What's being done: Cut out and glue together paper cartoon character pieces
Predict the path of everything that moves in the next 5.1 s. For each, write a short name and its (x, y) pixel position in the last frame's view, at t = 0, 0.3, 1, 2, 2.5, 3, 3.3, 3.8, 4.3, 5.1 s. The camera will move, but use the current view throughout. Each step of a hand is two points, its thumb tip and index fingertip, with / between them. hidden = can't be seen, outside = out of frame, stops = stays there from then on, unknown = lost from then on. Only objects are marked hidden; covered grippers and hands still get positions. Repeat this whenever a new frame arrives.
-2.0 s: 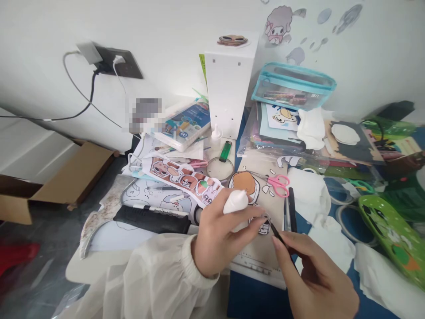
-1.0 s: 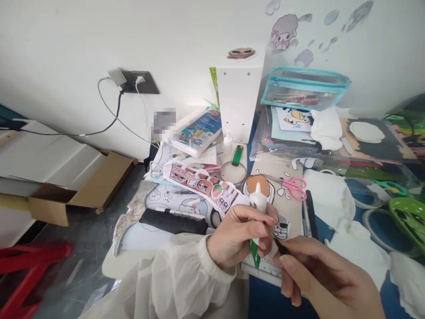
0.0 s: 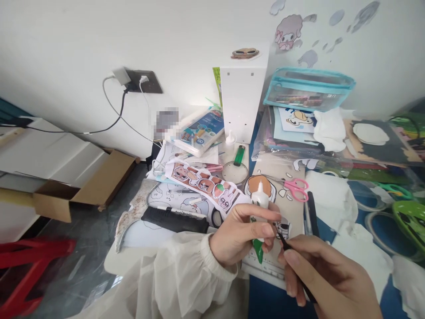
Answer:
white glue tube: (258, 220) (258, 214) (254, 200) (255, 204) (259, 205) (253, 201) (244, 195) (246, 195) (246, 195) (250, 197)
black tweezers: (292, 259) (299, 262) (301, 249) (294, 249) (293, 247) (291, 245) (293, 243) (290, 240) stops
tiny dark paper piece: (276, 226) (278, 225) (286, 232) hidden hidden hidden hidden hidden hidden hidden
left hand: (277, 228)/(279, 220) (281, 228)/(277, 218) (271, 212)/(281, 215) (268, 218)/(286, 220) (269, 220)/(285, 221) (265, 215)/(282, 218) (257, 199)/(267, 201) (256, 202)/(269, 204) (256, 201)/(269, 204) (260, 206)/(275, 209)
right hand: (284, 249)/(277, 255) (288, 250)/(282, 254) (297, 248)/(303, 263) (295, 253)/(300, 266) unknown

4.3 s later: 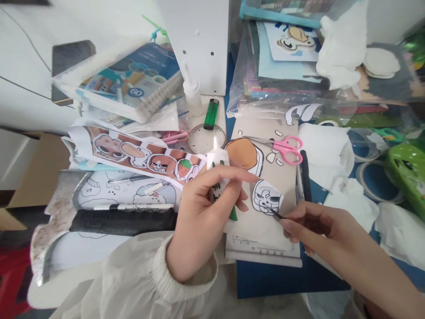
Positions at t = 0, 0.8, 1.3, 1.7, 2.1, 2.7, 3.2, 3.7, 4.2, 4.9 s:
white glue tube: (219, 175) (226, 177) (227, 176) (245, 192) (267, 210) (270, 211) (272, 212) stops
black tweezers: (280, 217) (279, 217) (282, 220) (333, 236) (329, 221) (323, 218) stops
left hand: (236, 181)/(254, 184) (242, 187)/(264, 190) (246, 186)/(267, 191) (252, 191)/(250, 161) (287, 219)/(263, 215) (279, 219)/(257, 220) (282, 220)/(258, 222) (287, 223)/(258, 222) (287, 225)/(261, 220) (285, 226)/(264, 218)
right hand: (280, 220)/(289, 238) (280, 220)/(288, 237) (281, 222)/(290, 240) (325, 217)/(308, 226) (327, 212)/(325, 229) (318, 211)/(321, 228) stops

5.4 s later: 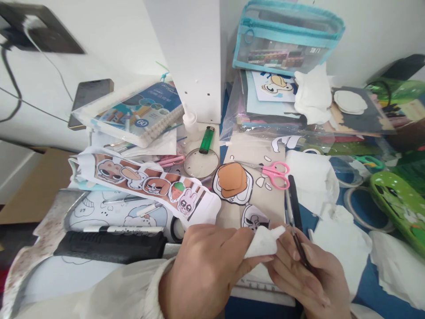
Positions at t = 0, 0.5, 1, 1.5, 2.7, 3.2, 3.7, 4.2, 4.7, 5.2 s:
white glue tube: (261, 244) (262, 246) (227, 280) (169, 269) (165, 248) (172, 241) (175, 239) (181, 252) (180, 258) (179, 259)
black tweezers: (302, 253) (303, 251) (314, 281) outside hidden hidden (184, 295) outside (181, 315) (177, 317)
tiny dark paper piece: hidden hidden hidden hidden hidden hidden hidden (179, 288) (192, 282) (188, 286)
left hand: (268, 257)/(246, 255) (266, 258)/(251, 260) (251, 286)/(256, 297) (186, 286)/(177, 256) (176, 247)/(163, 257) (172, 246)/(171, 242) (171, 246)/(174, 239) (166, 246)/(167, 244) (163, 250)/(167, 246) (165, 247)/(163, 249)
right hand: (299, 245)/(299, 260) (300, 243)/(301, 259) (305, 252)/(300, 262) outside unknown

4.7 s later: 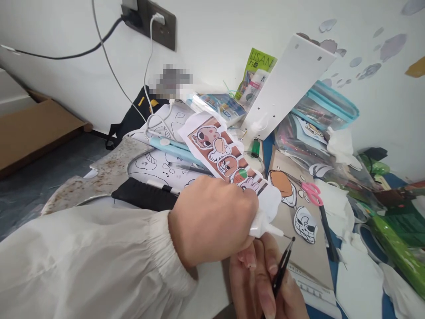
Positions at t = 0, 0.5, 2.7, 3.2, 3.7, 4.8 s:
white glue tube: (259, 225) (260, 225) (284, 186) (287, 175) (289, 175) (282, 172)
black tweezers: (282, 270) (282, 269) hidden hidden hidden (317, 246)
tiny dark paper piece: (294, 238) (293, 239) hidden hidden hidden (305, 237)
left hand: (239, 216)/(237, 215) (241, 213)/(235, 216) (298, 194)/(292, 178) (294, 178)/(306, 171) (299, 178)/(312, 172) (305, 242)/(306, 230)

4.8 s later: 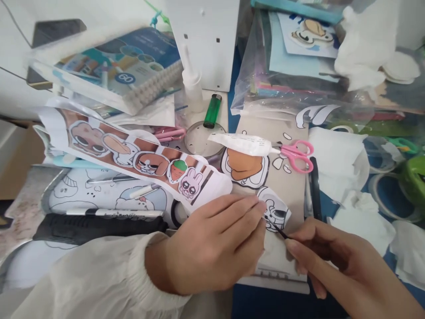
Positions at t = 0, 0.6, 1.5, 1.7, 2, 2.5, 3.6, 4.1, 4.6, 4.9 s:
black tweezers: (284, 235) (287, 234) (285, 234) (285, 234) (286, 234) (287, 235) (285, 234) (303, 228) (327, 221) (303, 204)
left hand: (259, 242)/(266, 225) (258, 239)/(266, 227) (260, 238)/(264, 229) (261, 238)/(264, 228) (261, 237)/(262, 228) (260, 237)/(264, 228) (258, 241)/(268, 223) (258, 248)/(268, 227) (263, 240)/(268, 226) (263, 235)/(262, 232)

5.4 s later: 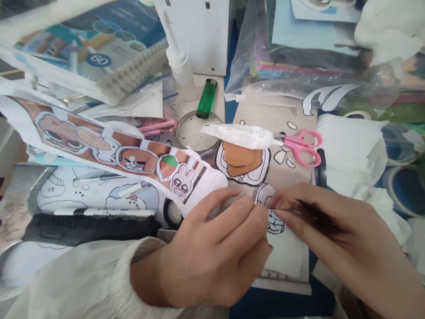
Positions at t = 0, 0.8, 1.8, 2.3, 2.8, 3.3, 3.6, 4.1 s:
black tweezers: (317, 217) (300, 217) (307, 221) (311, 232) (311, 234) (311, 236) (312, 238) (314, 243)
black-and-white cartoon cutout: (270, 210) (269, 211) (270, 217) (272, 222) stops
left hand: (262, 235)/(264, 231) (261, 236)/(261, 231) (262, 247)/(267, 234) (265, 256)/(268, 237) (270, 259)/(268, 239) (271, 259)/(270, 237) (268, 256)/(269, 234) (267, 256)/(271, 236)
right hand: (280, 215)/(276, 215) (277, 215)/(269, 218) (276, 217)/(271, 222) (278, 226)/(275, 228) (277, 224)/(273, 228) (283, 228)/(275, 228) stops

